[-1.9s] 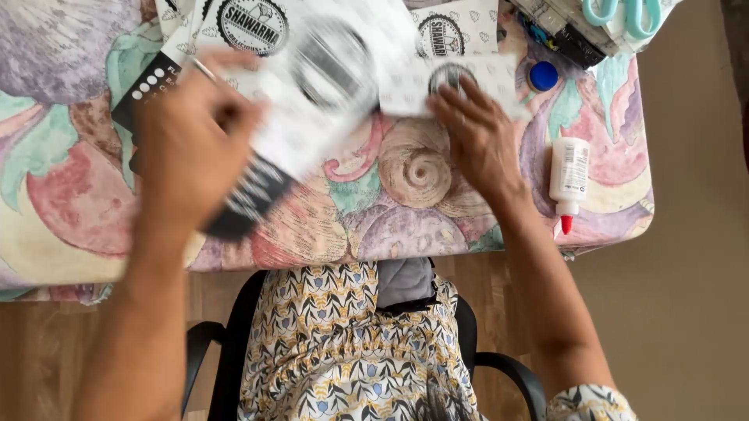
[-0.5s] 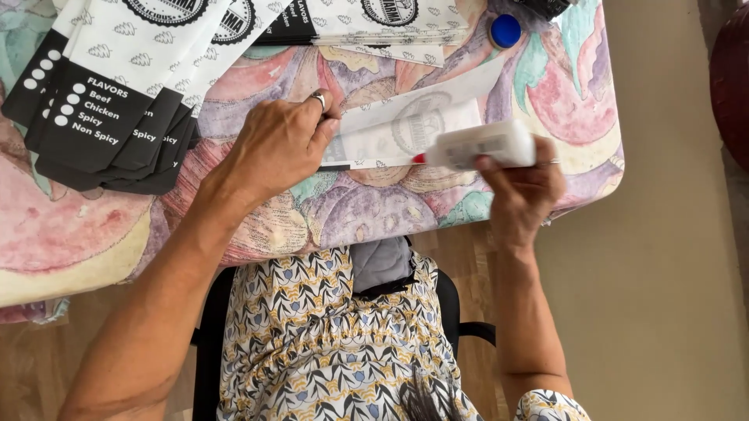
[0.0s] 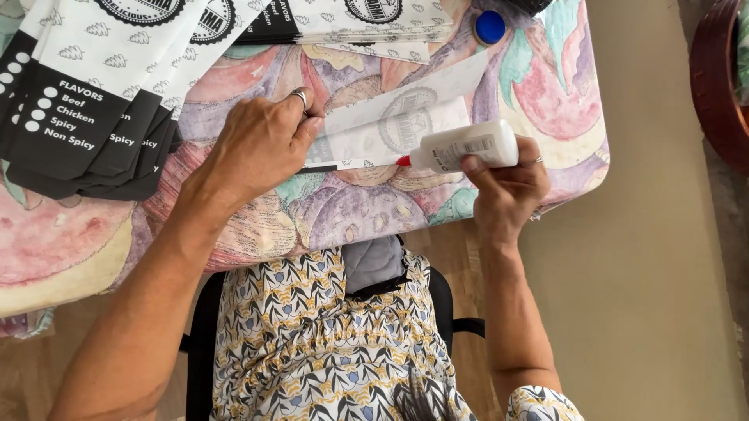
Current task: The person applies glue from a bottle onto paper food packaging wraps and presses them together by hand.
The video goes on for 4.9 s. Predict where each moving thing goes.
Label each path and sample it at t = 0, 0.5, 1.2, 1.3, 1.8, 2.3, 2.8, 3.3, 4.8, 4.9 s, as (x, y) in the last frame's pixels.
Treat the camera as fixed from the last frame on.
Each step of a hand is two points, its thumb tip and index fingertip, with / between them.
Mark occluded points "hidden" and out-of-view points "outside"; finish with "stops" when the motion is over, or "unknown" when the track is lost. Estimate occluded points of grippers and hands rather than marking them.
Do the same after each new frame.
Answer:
white glue bottle with red tip: (463, 149) (504, 148) (391, 130) (477, 120) (510, 121) stops
black and white shawarma paper wrap: (369, 131) (363, 128) (354, 126) (363, 133) (360, 125) (358, 127) (362, 129) (356, 125) stops
left hand: (315, 122)/(314, 127) (315, 121)/(301, 124) (323, 130)/(321, 128) (332, 149)/(319, 150) (304, 156)/(304, 154) (296, 165)/(298, 165) (301, 167)/(309, 169) (325, 156)/(315, 160) (318, 158)/(301, 130) (317, 155)/(313, 131)
right hand: (467, 158)/(495, 148) (510, 153)/(537, 159) (419, 128)/(443, 94) (495, 120)/(535, 89) (438, 150)/(429, 150) (432, 153)/(423, 153) (426, 150)/(428, 152) (375, 164)/(373, 91) (438, 172)/(466, 109) (445, 142)/(472, 105)

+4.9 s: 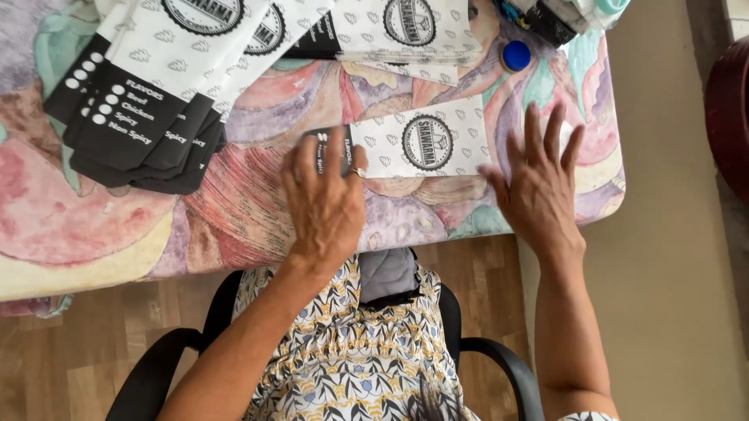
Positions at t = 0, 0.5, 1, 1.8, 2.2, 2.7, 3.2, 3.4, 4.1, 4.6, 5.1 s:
white glue bottle with red tip: (561, 143) (561, 143) (556, 153) (576, 155) (480, 173) (477, 179) (545, 182) (489, 175) (411, 152) (540, 156) (545, 155)
black and white shawarma paper wrap: (392, 145) (388, 210) (182, 57) stops
black and white shawarma paper wrap: (374, 25) (384, 33) (408, 164) (381, 152) stops
left hand: (355, 171)/(354, 148) (352, 251)/(363, 230) (135, 48)/(119, 21) (351, 184)/(342, 181) (351, 144)/(344, 153) (348, 139)/(345, 148) (351, 141)/(341, 150) (351, 134)/(341, 145) (358, 141)/(353, 152) (358, 174)/(358, 159) (374, 221)/(356, 169)
right hand: (480, 166)/(507, 133) (428, 52)/(395, 55) (540, 153)/(577, 120) (572, 160)/(585, 151) (471, 185)/(499, 160) (468, 188)/(496, 171) (539, 184)/(568, 199) (488, 184)/(519, 183) (429, 154)/(443, 141) (545, 152)/(572, 142) (450, 219)/(485, 155)

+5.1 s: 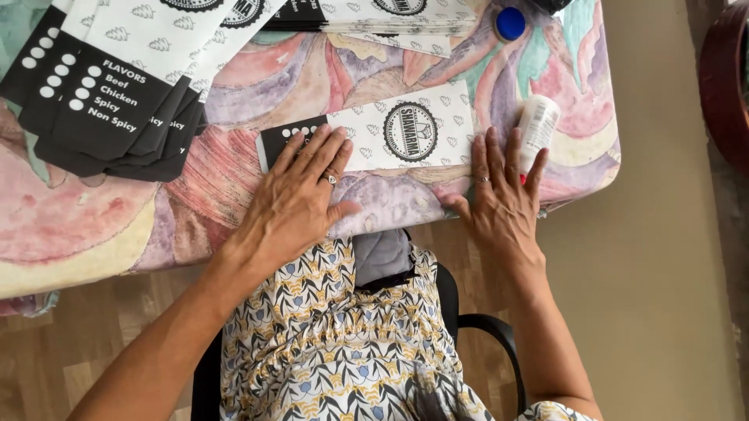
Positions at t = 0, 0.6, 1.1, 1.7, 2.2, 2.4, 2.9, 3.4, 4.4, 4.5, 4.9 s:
white glue bottle with red tip: (535, 133) (535, 133) (540, 126) (546, 117) (535, 114) (526, 119) (539, 124) (332, 141) (542, 135) stops
black and white shawarma paper wrap: (372, 136) (261, 102) (150, 53) stops
black and white shawarma paper wrap: (363, 9) outside (375, 120) (382, 120) (384, 117) (383, 118) (376, 116) (386, 109) (375, 121) (374, 122) (366, 179)
left hand: (364, 208)/(343, 154) (204, 146)/(189, 162) (249, 101)/(269, 86) (342, 127)/(329, 138) (339, 111)/(330, 119) (340, 113)/(330, 124) (336, 112)/(322, 123) (337, 107)/(332, 113) (347, 161)/(340, 146) (342, 162)/(339, 145) (353, 258)/(327, 213)
right hand: (442, 202)/(476, 135) (386, 34)/outside (510, 110)/(511, 97) (561, 118)/(581, 107) (552, 125)/(576, 116) (540, 127)/(565, 121) (553, 126)/(573, 140) (352, 150)/(378, 136) (371, 217)/(380, 135) (422, 182)/(448, 124) (464, 74)/(473, 50)

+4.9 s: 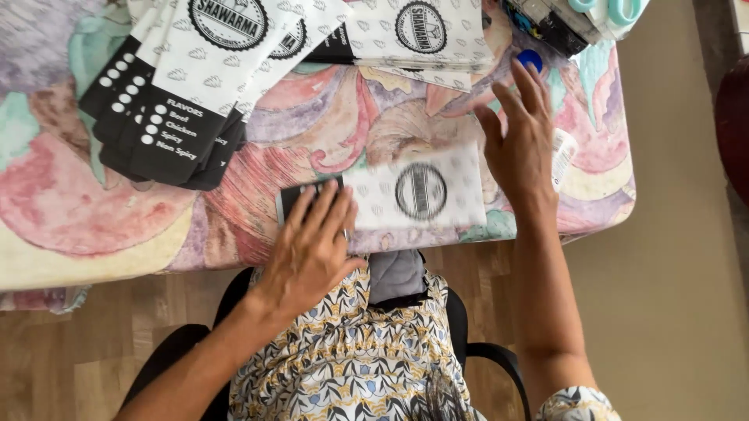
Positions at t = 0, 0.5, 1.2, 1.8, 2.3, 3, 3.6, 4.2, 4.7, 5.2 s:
white glue bottle with red tip: (562, 158) (562, 158) (583, 157) (540, 163) (471, 164) (417, 169) (530, 145) (552, 163) stops
black and white shawarma paper wrap: (384, 196) (225, 53) (214, 69) stops
black and white shawarma paper wrap: (384, 30) (399, 97) (405, 145) (402, 146) (397, 148) (391, 144) (396, 148) (398, 144) (389, 144) (291, 119)
black and white shawarma paper wrap: hidden (382, 38) (382, 38) (382, 38) (382, 38) (382, 38) (382, 38) (382, 38) (382, 38) (401, 43)
left hand: (366, 270)/(345, 225) (158, 43)/(160, 55) (372, 184)/(363, 168) (367, 139)/(346, 156) (363, 142)/(347, 151) (370, 139)/(358, 144) (366, 155)/(360, 156) (357, 177)/(358, 170) (391, 253)/(372, 164) (232, 123)/(220, 129)
right hand: (481, 105)/(490, 84) (450, 129)/(419, 113) (577, 161)/(588, 170) (530, 169)/(565, 159) (464, 176)/(485, 159) (418, 179)/(443, 163) (554, 137)/(575, 127) (369, 233)/(376, 157) (487, 128)/(499, 108) (453, 83)/(422, 76)

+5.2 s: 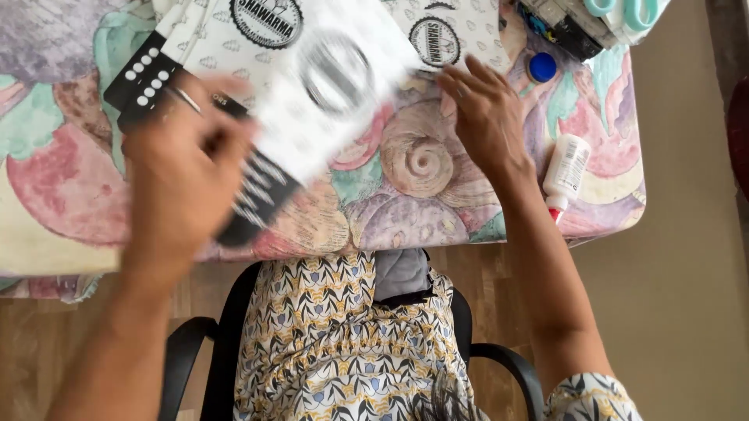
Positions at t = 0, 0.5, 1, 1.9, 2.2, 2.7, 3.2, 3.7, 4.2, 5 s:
white glue bottle with red tip: (565, 171) (565, 171) (562, 159) (512, 161) (570, 164) (569, 164) (402, 161) (543, 154) (562, 158) (562, 158)
black and white shawarma paper wrap: (307, 117) (223, 43) (216, 45) stops
black and white shawarma paper wrap: (415, 42) (396, 28) (416, 129) (412, 140) (415, 138) (412, 137) (409, 129) (407, 138) (409, 141) (395, 195)
black and white shawarma paper wrap: hidden hidden (413, 40) (413, 40) (413, 40) (413, 40) (413, 40) (413, 40) (413, 40) (416, 24)
left hand: (248, 119)/(236, 125) (222, 41)/(205, 12) (371, 159)/(384, 155) (369, 140)/(363, 149) (374, 140)/(367, 150) (375, 138)/(362, 144) (378, 133)/(372, 133) (381, 145)/(365, 163) (375, 177)/(374, 161) (357, 244)/(363, 224)
right hand: (466, 84)/(435, 76) (448, 62)/(420, 34) (558, 149)/(565, 123) (502, 168)/(532, 152) (562, 165)/(594, 160) (563, 166)/(586, 175) (404, 170)/(424, 151) (558, 149)/(577, 145) (394, 203)/(407, 144) (453, 65)/(444, 20)

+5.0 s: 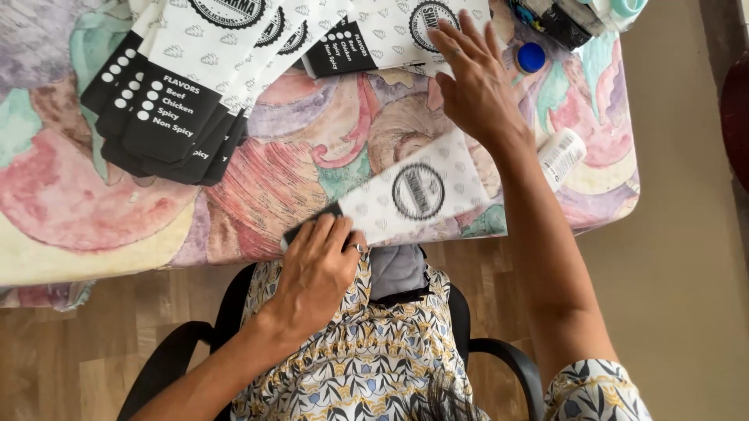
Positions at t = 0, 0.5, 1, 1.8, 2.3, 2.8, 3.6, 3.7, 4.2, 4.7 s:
white glue bottle with red tip: (558, 160) (558, 160) (567, 160) (560, 164) (567, 164) (468, 171) (565, 156) (560, 161) stops
black and white shawarma paper wrap: (386, 205) (213, 61) stops
black and white shawarma paper wrap: (400, 33) (401, 148) (407, 148) (411, 147) (408, 147) (402, 149) stops
left hand: (348, 257)/(354, 236) (157, 50)/(138, 24) (382, 194)/(383, 165) (373, 143)/(360, 159) (377, 142)/(364, 154) (375, 138)/(347, 155) (373, 173)/(360, 175) (372, 182)/(366, 172) (363, 183)/(361, 181) (374, 224)/(346, 202)
right hand: (440, 72)/(429, 28) (418, 193)/(412, 151) (557, 163)/(564, 167) (552, 170)/(586, 160) (560, 165)/(585, 175) (464, 182)/(492, 174) (582, 145)/(599, 142) (576, 146)/(600, 126) (432, 179)/(427, 176) (386, 232)/(392, 164)

